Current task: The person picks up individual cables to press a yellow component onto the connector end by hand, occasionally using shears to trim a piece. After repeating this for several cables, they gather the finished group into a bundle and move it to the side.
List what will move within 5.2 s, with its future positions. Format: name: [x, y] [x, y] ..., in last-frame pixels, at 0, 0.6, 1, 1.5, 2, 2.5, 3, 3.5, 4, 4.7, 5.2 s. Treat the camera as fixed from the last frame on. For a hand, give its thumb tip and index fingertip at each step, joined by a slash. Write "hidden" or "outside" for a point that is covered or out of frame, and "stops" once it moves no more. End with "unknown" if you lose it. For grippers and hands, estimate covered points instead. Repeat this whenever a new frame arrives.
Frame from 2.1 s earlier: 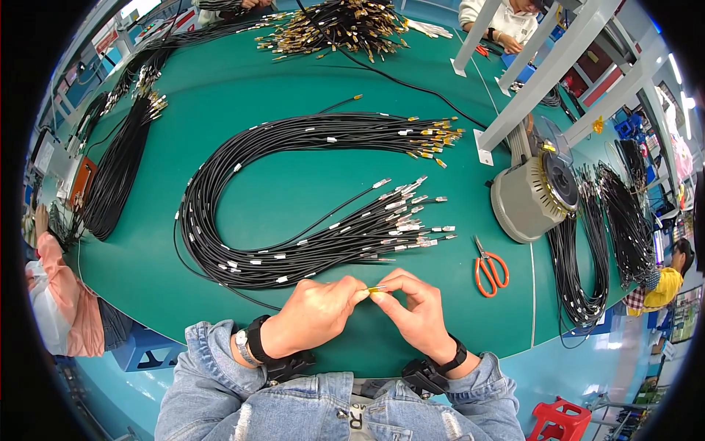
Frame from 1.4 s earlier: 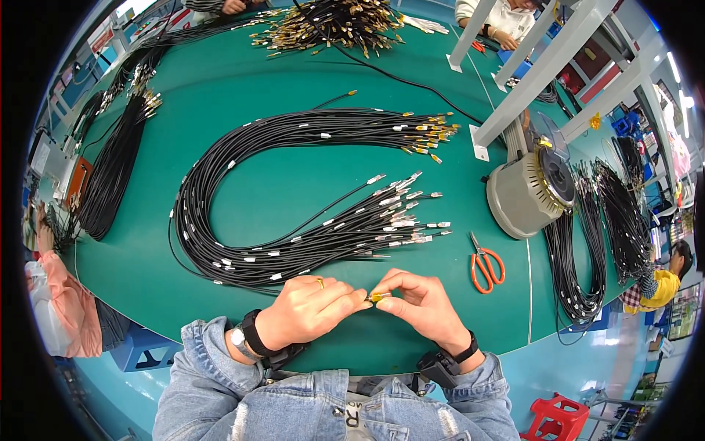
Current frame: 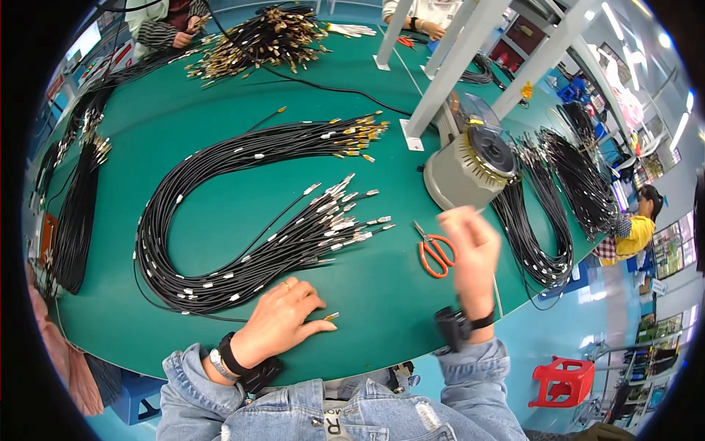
black cable with metal connector: hidden hidden hidden hidden [343, 272] [352, 278] [415, 233] [419, 251] [356, 276] [410, 254] [380, 269]
piece of yellow tape: hidden hidden [484, 186] [390, 255] [394, 242] [397, 260] [428, 249] [453, 262] [390, 254] [457, 222] [424, 233]
left hand: [325, 318]/[320, 307] [300, 283]/[296, 273] [306, 272]/[306, 261] [338, 260]/[329, 252] [341, 283]/[327, 271] [293, 288]/[290, 278] [323, 268]/[323, 251] [391, 264]/[395, 252] [345, 289]/[343, 280] [289, 298]/[282, 293] [354, 289]/[349, 269]
right hand: [451, 225]/[445, 217] [525, 169]/[522, 175] [489, 191]/[484, 194] [391, 262]/[387, 259] [378, 264]/[392, 243] [383, 278]/[395, 260] [407, 267]/[420, 248] [443, 275]/[449, 259] [377, 271]/[388, 251] [433, 246]/[454, 218] [405, 259]/[424, 228]

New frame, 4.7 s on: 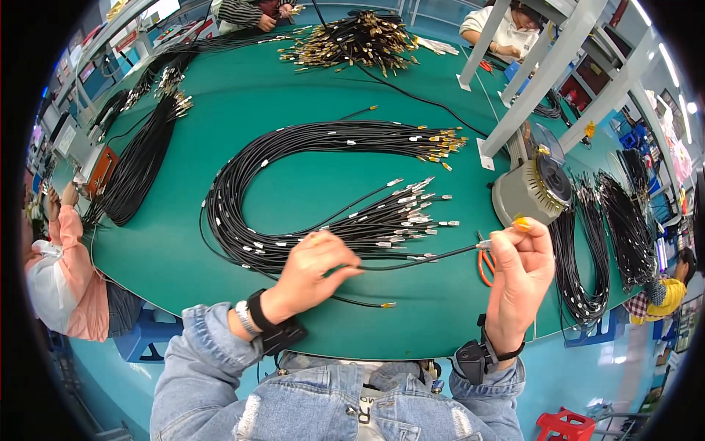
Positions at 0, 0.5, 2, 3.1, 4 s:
black cable with metal connector: [477, 246] [450, 254] [412, 246] [410, 249] [416, 253]
piece of yellow tape: [521, 223] [492, 228] [418, 248] [413, 255] [420, 253]
left hand: [355, 271]/[352, 264] [423, 269]/[425, 248] [408, 253]/[410, 251] [406, 245]/[399, 258] [408, 259]/[419, 243]
right hand: [499, 239]/[519, 219] [474, 247]/[493, 225] [418, 252]/[418, 251] [419, 262]/[416, 256] [420, 264]/[418, 260]

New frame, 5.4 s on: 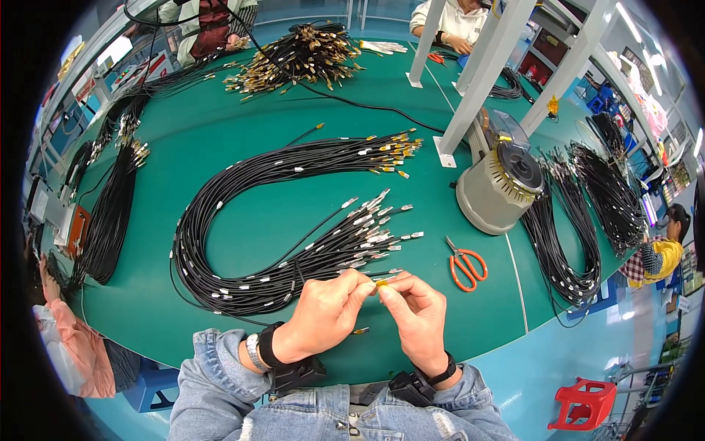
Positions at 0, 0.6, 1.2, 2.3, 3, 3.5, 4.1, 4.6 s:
black cable with metal connector: [376, 286] [376, 302] [395, 322] [405, 353] stops
black cable with metal connector: hidden hidden [397, 282] [385, 290] [372, 291] [386, 293] [384, 279] [383, 279]
piece of yellow tape: [382, 283] [382, 299] [399, 321] [418, 359] stops
piece of yellow tape: hidden hidden hidden [531, 205] [402, 279] [413, 279] [414, 272] [389, 283]
left hand: [369, 286]/[365, 289] [373, 296]/[367, 323] [393, 328]/[389, 340] [373, 291]/[371, 282] [342, 305]/[336, 294] [381, 307]/[379, 293] [378, 289]/[375, 284] [376, 288]/[374, 281]
right hand: [382, 292]/[379, 290] [379, 297]/[383, 291] [425, 276]/[417, 270] [537, 205]/[530, 212] [395, 288]/[407, 280] [396, 293]/[416, 274] [404, 286]/[415, 272] [388, 289]/[391, 288]

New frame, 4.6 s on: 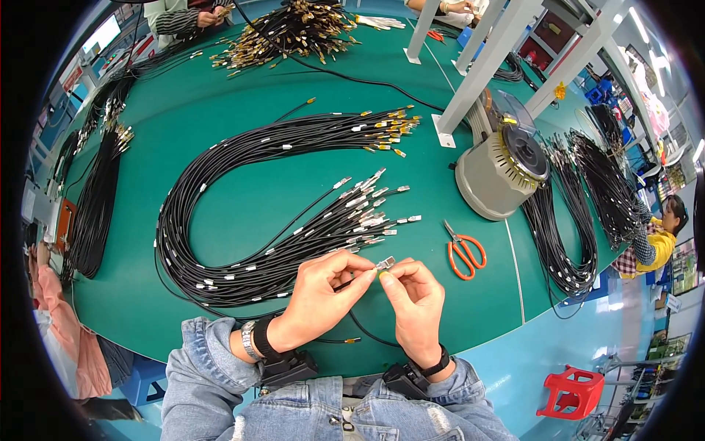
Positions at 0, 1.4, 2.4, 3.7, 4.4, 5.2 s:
black cable with metal connector: [378, 267] [378, 273] [379, 285] [367, 323] [371, 312] [367, 278]
piece of yellow tape: [384, 272] [383, 273] [385, 290] [374, 329] [378, 317] [379, 282]
orange-handled scissors: [463, 250] [463, 250] [459, 250] [410, 328] [438, 293] [449, 264]
left hand: [370, 277]/[368, 270] [370, 276]/[367, 278] [371, 294]/[370, 291] [358, 326]/[356, 319] [357, 319]/[355, 312] [355, 283]/[355, 280]
right hand: [383, 278]/[387, 278] [381, 282]/[386, 280] [470, 259]/[471, 242] [414, 345]/[399, 318] [430, 301]/[424, 277] [376, 295]/[376, 286]

